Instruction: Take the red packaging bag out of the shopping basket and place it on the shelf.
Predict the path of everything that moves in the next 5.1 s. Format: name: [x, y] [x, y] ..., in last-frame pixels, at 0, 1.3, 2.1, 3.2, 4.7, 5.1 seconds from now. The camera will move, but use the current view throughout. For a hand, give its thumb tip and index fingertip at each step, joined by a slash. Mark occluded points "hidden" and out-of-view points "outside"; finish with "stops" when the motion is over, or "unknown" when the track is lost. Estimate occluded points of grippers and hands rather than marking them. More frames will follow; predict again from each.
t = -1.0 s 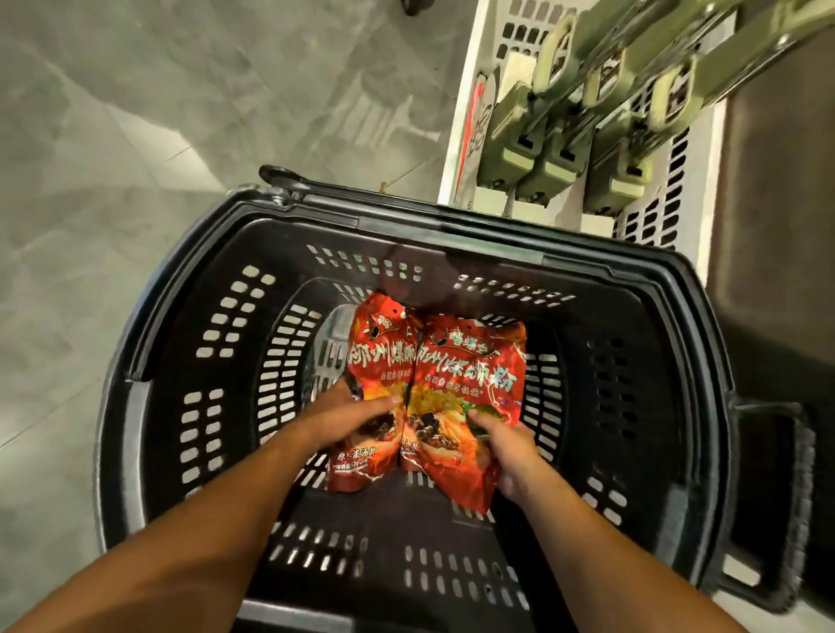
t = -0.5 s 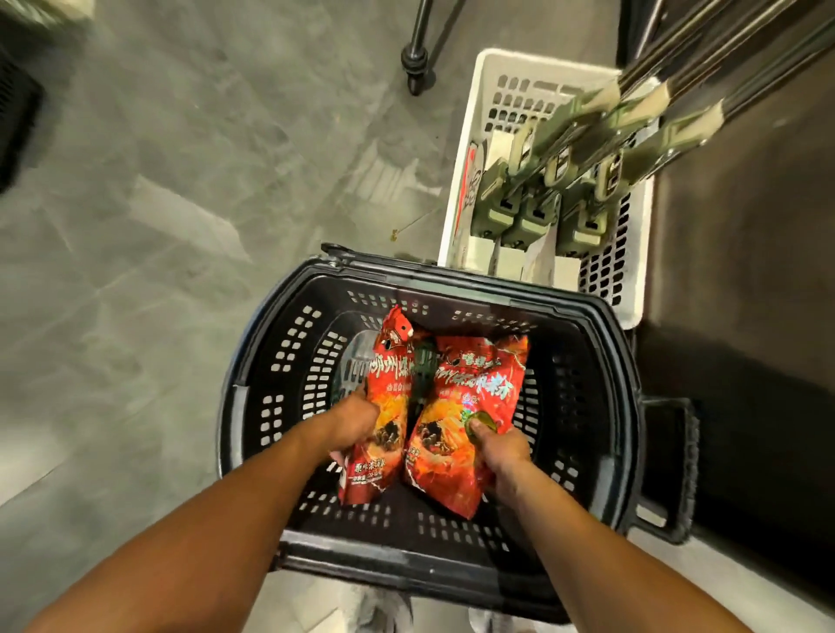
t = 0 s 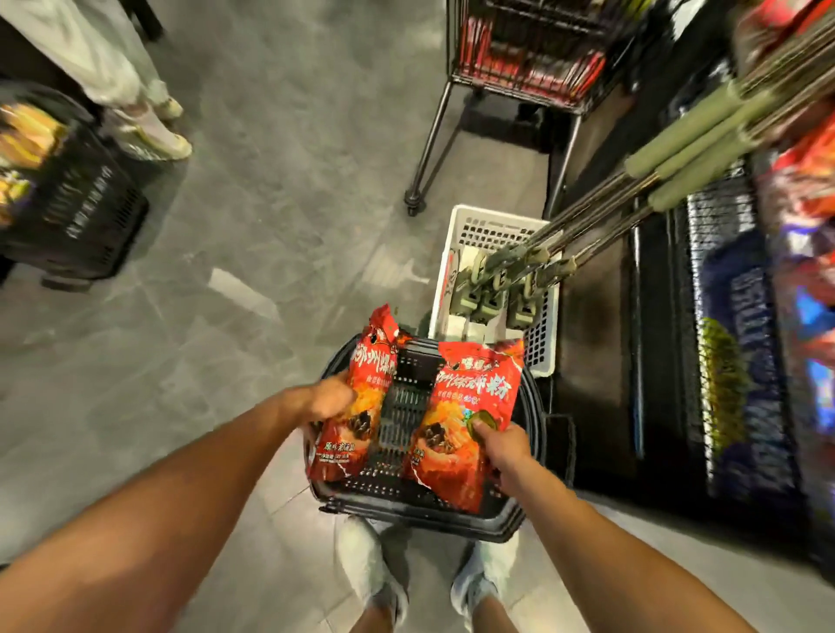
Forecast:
red noodle bag: [463, 418] hidden hidden hidden outside outside

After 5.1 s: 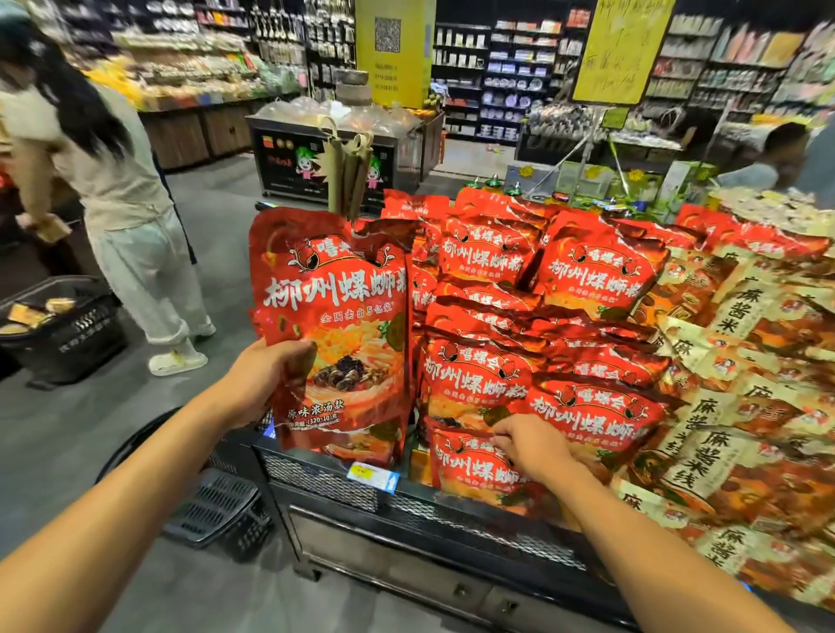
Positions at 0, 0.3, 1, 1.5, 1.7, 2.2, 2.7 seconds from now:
red noodle bag: [334, 326] [320, 331] [466, 406] [565, 447] [569, 449] [579, 461] [572, 466]
red noodle bag: [480, 470] [443, 467] [427, 459] [416, 454] stops
left hand: [310, 342]/[307, 345] [297, 347]/[301, 345] [435, 411]/[432, 418] [523, 443]/[517, 453] [522, 442]/[510, 445] [518, 447]/[523, 433] [531, 449]/[532, 449]
right hand: [489, 437]/[491, 442] [466, 437]/[458, 433] [541, 364]/[556, 317] [623, 393]/[625, 395] [619, 407]/[618, 407] [630, 417]/[624, 407] [619, 427]/[612, 419]

